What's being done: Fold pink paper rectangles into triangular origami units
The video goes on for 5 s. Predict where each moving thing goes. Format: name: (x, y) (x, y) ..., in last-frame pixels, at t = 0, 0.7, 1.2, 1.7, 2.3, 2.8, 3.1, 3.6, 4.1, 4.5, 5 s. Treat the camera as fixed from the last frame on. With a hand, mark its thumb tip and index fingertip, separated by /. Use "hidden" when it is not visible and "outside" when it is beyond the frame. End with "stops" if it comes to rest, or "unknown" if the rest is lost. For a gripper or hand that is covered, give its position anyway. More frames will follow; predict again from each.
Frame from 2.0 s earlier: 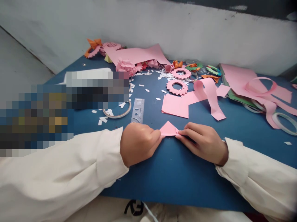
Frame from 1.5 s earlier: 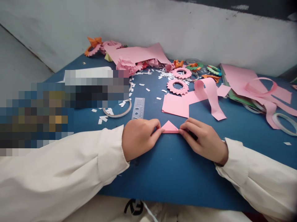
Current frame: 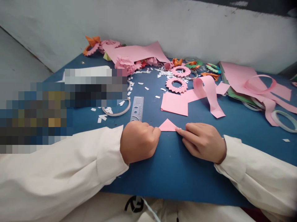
pink paper triangular origami unit: (168, 126) (170, 126) (171, 125) (185, 141) (183, 130) (184, 133) (180, 135) (179, 140) (179, 133) stops
left hand: (155, 134)/(152, 138) (163, 133)/(161, 131) (166, 131)/(162, 131) (175, 142)/(178, 145) (178, 134)/(176, 145) (180, 136)/(177, 147) (181, 134)/(178, 146) (183, 144)/(174, 151) (178, 140)/(174, 146) (175, 140)/(178, 143) (173, 136)/(177, 143)
right hand: (184, 137)/(178, 132) (185, 136)/(178, 132) (183, 135)/(178, 131) (182, 142)/(184, 139) (183, 131)/(184, 130) (182, 132)/(182, 130) (185, 137)/(176, 131) (181, 140)/(173, 126) (181, 137)/(175, 130) (181, 137)/(178, 134) (180, 138)/(180, 136)

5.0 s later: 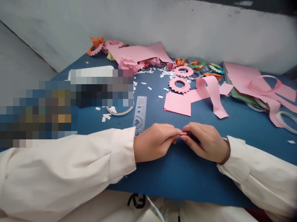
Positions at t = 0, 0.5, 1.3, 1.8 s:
pink paper triangular origami unit: (183, 134) (182, 133) (183, 132) (185, 143)
left hand: (176, 136)/(181, 142) (177, 135)/(181, 139) (177, 134)/(182, 136) (175, 141)/(179, 148)
right hand: (183, 138)/(183, 135) (183, 139)/(182, 139) (183, 139)/(190, 142) (183, 144)/(187, 148)

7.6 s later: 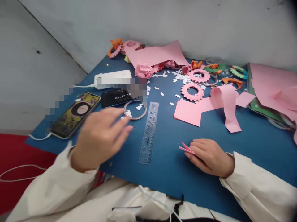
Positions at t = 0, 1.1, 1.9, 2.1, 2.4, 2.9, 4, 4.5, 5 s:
pink paper triangular origami unit: (187, 149) (188, 149) (191, 147) (187, 138) (168, 117) (169, 120) (166, 114) stops
pink paper sheet: (188, 112) (188, 112) (188, 112) (188, 112) (188, 112) (190, 116) (179, 133) (179, 131) (178, 135)
left hand: (127, 128)/(128, 118) (173, 155)/(175, 148) (191, 145)/(185, 146) (186, 136)/(185, 137) (170, 113)/(168, 115) (170, 119)/(170, 116) (171, 140)/(175, 135) (168, 143)/(176, 138) (168, 149)/(176, 143)
right hand: (188, 154)/(190, 157) (191, 153)/(190, 155) (193, 148)/(192, 150) (194, 141)/(193, 139) (192, 129)/(199, 109) (201, 125)/(197, 122) (193, 142)/(185, 139) (191, 141)/(186, 140) (191, 146)/(187, 145)

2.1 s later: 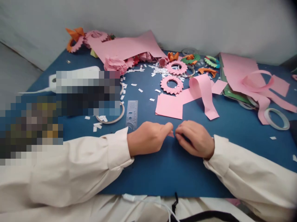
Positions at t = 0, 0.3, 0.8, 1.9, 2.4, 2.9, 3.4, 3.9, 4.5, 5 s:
pink paper triangular origami unit: (171, 133) (150, 115) (151, 118) (146, 112) stops
pink paper sheet: (170, 107) (170, 107) (171, 111) (162, 129) (162, 128) (161, 132) stops
left hand: (167, 132)/(168, 133) (149, 111)/(148, 113) (148, 118)/(149, 114) (153, 139)/(157, 134) (149, 144)/(159, 135) (149, 151)/(159, 141) (147, 147)/(158, 138) (148, 145)/(157, 136) (147, 147)/(156, 136) (151, 150)/(156, 137)
right hand: (176, 135)/(176, 133) (174, 124)/(177, 102) (181, 118)/(177, 116) (176, 136)/(168, 135) (174, 136)/(169, 136) (175, 140)/(171, 141) (174, 140)/(170, 139) stops

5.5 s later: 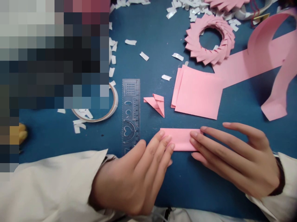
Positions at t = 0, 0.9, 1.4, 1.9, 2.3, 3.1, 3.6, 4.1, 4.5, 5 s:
left hand: (165, 169)/(174, 150) (162, 164)/(169, 147) (172, 179)/(167, 156) (168, 179)/(167, 155) (168, 178)/(167, 155) (163, 178)/(165, 155) (162, 178)/(172, 154) (164, 168)/(171, 151) (164, 171)/(175, 155) (163, 169)/(173, 154)
right hand: (199, 153)/(197, 151) (198, 153)/(199, 153) (192, 167)/(188, 165) (190, 163)/(183, 159) (190, 162)/(182, 159) (194, 158)/(186, 154) (195, 158)/(186, 153) (196, 158)/(186, 153) (197, 158)/(185, 155) (198, 159)/(181, 154)

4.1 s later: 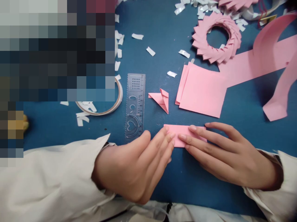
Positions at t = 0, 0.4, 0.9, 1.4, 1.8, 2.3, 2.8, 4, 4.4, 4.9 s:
left hand: (166, 163)/(175, 147) (167, 166)/(179, 150) (166, 164)/(176, 150) (165, 166)/(176, 151) (167, 168)/(178, 150) (165, 165)/(175, 149) (164, 169)/(172, 151) stops

